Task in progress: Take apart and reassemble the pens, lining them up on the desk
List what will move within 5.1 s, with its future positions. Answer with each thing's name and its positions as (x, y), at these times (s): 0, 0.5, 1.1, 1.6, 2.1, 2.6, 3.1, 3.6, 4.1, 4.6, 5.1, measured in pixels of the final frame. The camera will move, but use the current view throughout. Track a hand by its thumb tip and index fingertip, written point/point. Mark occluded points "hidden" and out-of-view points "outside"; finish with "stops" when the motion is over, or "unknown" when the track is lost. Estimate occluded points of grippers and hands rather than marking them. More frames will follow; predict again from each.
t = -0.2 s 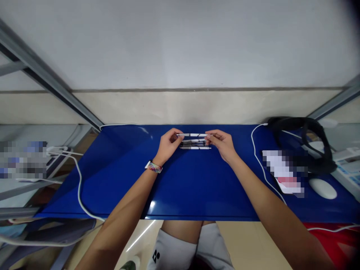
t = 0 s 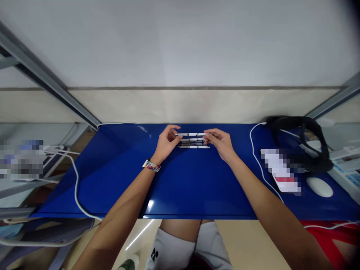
white pen barrel: (197, 134) (198, 133) (198, 132) (202, 130) (204, 130) (206, 129) (208, 129) (206, 130) (204, 131) (207, 130) (198, 135)
white pen grip and tip section: (183, 134) (183, 132) (184, 132) (178, 129) (177, 129) (176, 128) (176, 129) (178, 130) (179, 132) (179, 130) (183, 135)
left hand: (184, 136)/(181, 130) (182, 136)/(180, 131) (181, 132)/(180, 134) (177, 129)/(176, 128) (174, 126)/(172, 134) (173, 126)/(172, 132) (173, 127)/(172, 132) (176, 128)/(174, 133) (176, 127)/(174, 137) (175, 127)/(174, 135) (179, 129)/(175, 144)
right hand: (205, 134)/(205, 132) (206, 133)/(206, 132) (205, 134)/(206, 131) (211, 131)/(210, 130) (212, 131)/(211, 128) (215, 130)/(214, 127) (215, 130)/(215, 127) (214, 130)/(213, 128) (212, 131)/(211, 128) (215, 130)/(214, 128) (205, 135)/(204, 132)

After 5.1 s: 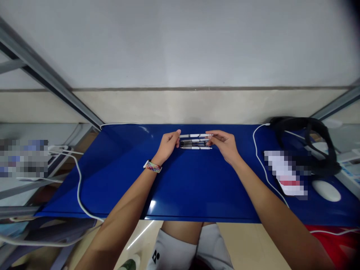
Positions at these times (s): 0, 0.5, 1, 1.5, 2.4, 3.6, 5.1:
left hand: (182, 130)/(178, 145) (187, 136)/(186, 133) (184, 134)/(186, 131) (186, 137)/(184, 128) (188, 137)/(186, 135) stops
right hand: (208, 136)/(207, 133) (210, 135)/(209, 133) (209, 136)/(208, 133) (210, 136)/(209, 133) (210, 135)/(209, 133) (216, 132)/(212, 129) (218, 130)/(213, 129)

